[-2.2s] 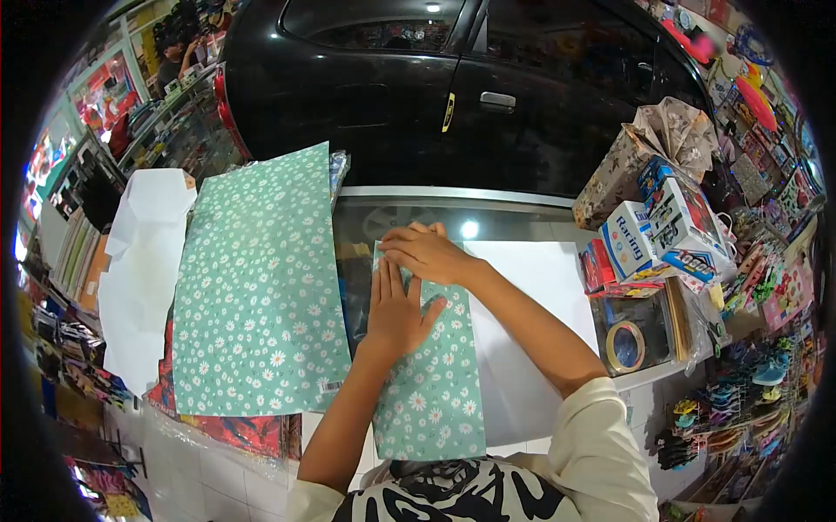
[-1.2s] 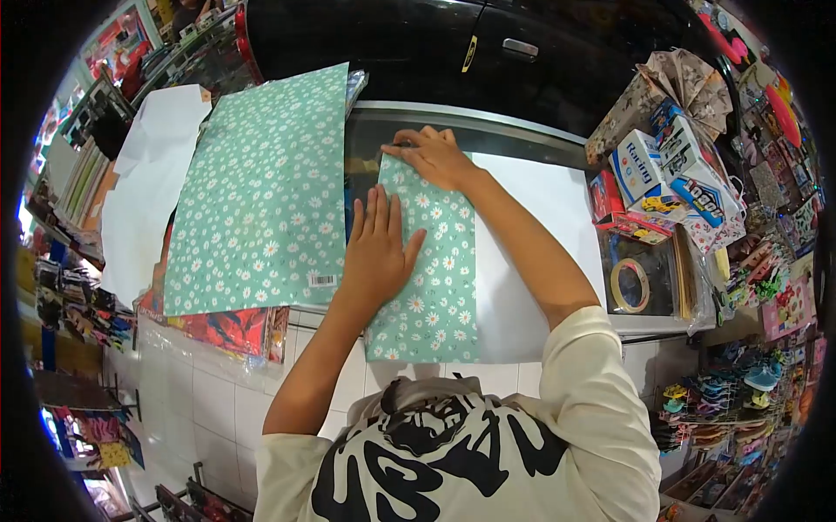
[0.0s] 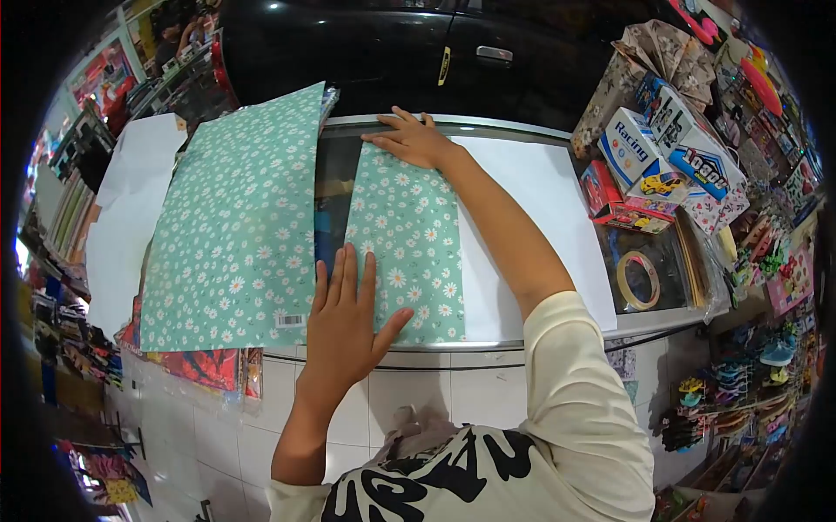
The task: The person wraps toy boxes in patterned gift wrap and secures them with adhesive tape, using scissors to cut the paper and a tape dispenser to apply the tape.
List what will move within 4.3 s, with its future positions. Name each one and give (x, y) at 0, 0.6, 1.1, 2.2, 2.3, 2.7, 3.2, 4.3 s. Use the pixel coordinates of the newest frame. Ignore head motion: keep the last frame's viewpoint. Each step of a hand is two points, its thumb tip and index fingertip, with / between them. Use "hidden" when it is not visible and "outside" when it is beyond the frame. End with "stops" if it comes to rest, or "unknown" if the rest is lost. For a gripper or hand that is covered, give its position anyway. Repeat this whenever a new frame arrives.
green daisy wrapping paper sheet: (460, 235) (468, 242) (462, 235) (425, 223) (424, 223) (426, 223) (426, 216) (423, 198)
left hand: (406, 311)/(367, 259) (395, 292)/(410, 211) (399, 263)/(406, 205) (391, 227)/(398, 183) (393, 238)/(404, 189) (396, 244)/(408, 195) (412, 224)/(399, 177) unknown
right hand: (374, 143)/(364, 140) (567, 269)/(575, 239) (578, 282)/(609, 244) (445, 263)/(441, 213) (444, 258)/(445, 215) (422, 180)/(421, 147) unknown

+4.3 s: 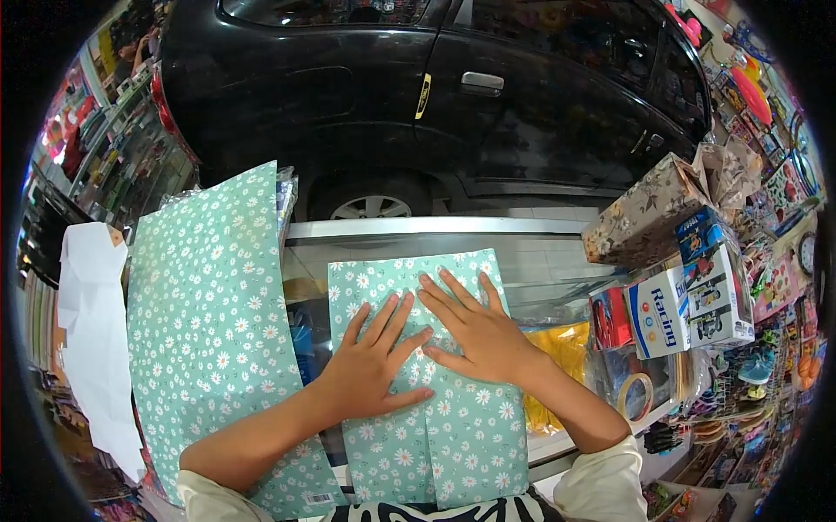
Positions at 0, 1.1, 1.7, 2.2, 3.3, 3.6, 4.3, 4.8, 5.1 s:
green daisy wrapping paper sheet: (426, 376) (426, 381) (425, 382) (430, 386) (432, 454) (432, 451) (441, 399) (437, 402) (431, 391)
blue and white robot toy box: (713, 284) (713, 284) (713, 284) (713, 273) (439, 419) (443, 428) (739, 319) (716, 287) (716, 287)
right hand: (430, 351)/(426, 292) (419, 352)/(415, 295) (427, 348)/(424, 290) (711, 319)/(739, 286) (487, 458)/(492, 414) (508, 469)/(527, 381) (732, 380)/(778, 320) (543, 483)/(541, 437) (443, 330)/(441, 278)

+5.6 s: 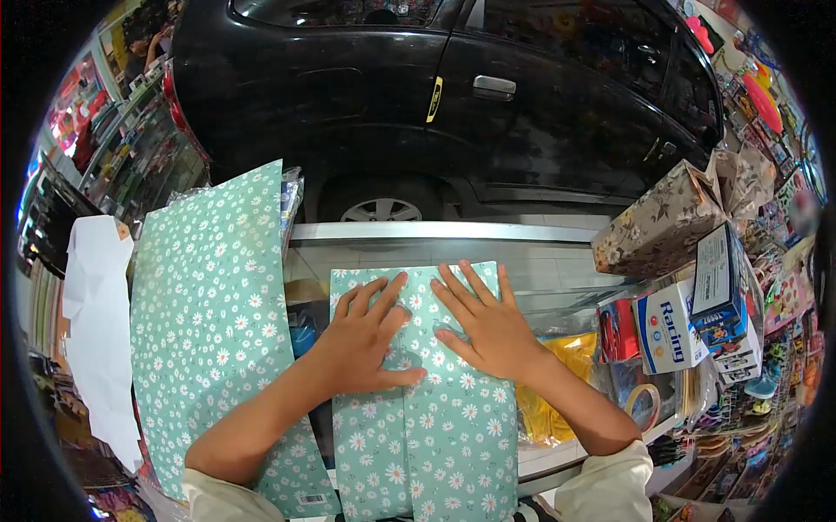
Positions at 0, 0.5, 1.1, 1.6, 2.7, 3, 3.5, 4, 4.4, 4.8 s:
green daisy wrapping paper sheet: (425, 391) (426, 369) (428, 383) (429, 386) (422, 392) (421, 395) (429, 383) (431, 380) (429, 357) (430, 353)
left hand: (419, 375)/(401, 317) (424, 373)/(409, 309) (426, 371)/(417, 298) (425, 372)/(417, 298) (420, 363)/(414, 295) (415, 356)/(417, 295) (466, 411)/(464, 357) (464, 411)/(462, 360) stops

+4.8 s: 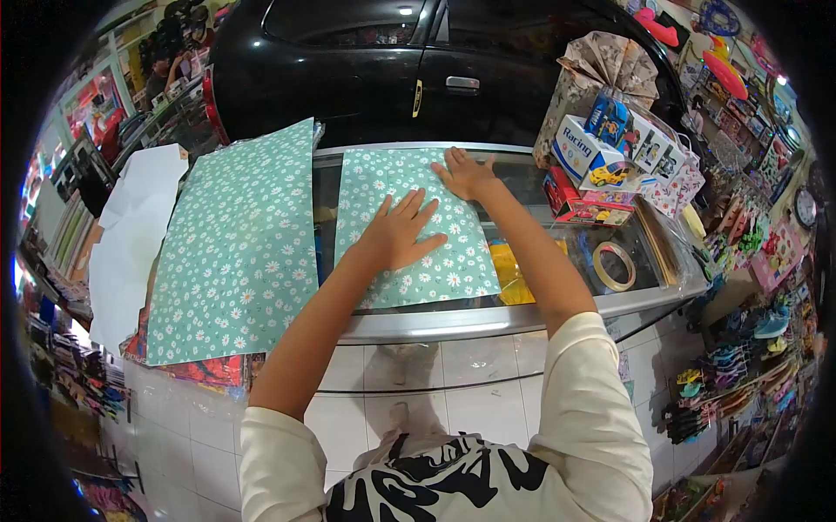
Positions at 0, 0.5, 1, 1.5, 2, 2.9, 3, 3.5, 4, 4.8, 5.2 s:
green daisy wrapping paper sheet: (414, 227) (412, 227) (455, 229) stops
roll of clear adhesive tape: (614, 266) (614, 266) (614, 266) (614, 266) (614, 266) (503, 322) (492, 331) (533, 382) (563, 430) (562, 436) (566, 449)
right hand: (433, 166)/(447, 152) (459, 256)/(470, 213) (521, 275)/(513, 244) (516, 311)/(507, 277) (613, 304)/(620, 286) (549, 337)/(568, 303) (542, 345)/(554, 316) (571, 388)/(573, 373) (588, 419)/(587, 413) (568, 427)/(564, 421) (575, 486)/(589, 438)

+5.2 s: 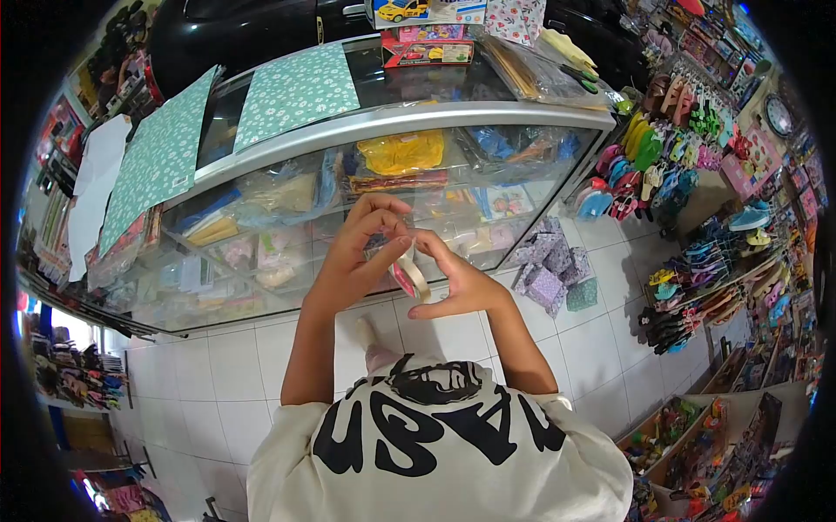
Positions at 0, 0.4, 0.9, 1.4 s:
roll of clear adhesive tape: (409, 274) (392, 273) (393, 248) (412, 206)
left hand: (405, 243)/(403, 238) (373, 232)/(377, 223) (365, 210)/(369, 203) (394, 121)/(396, 121)
right hand: (413, 315)/(401, 235) (405, 294)/(392, 233) (401, 263)/(401, 219) (417, 201)/(421, 172)

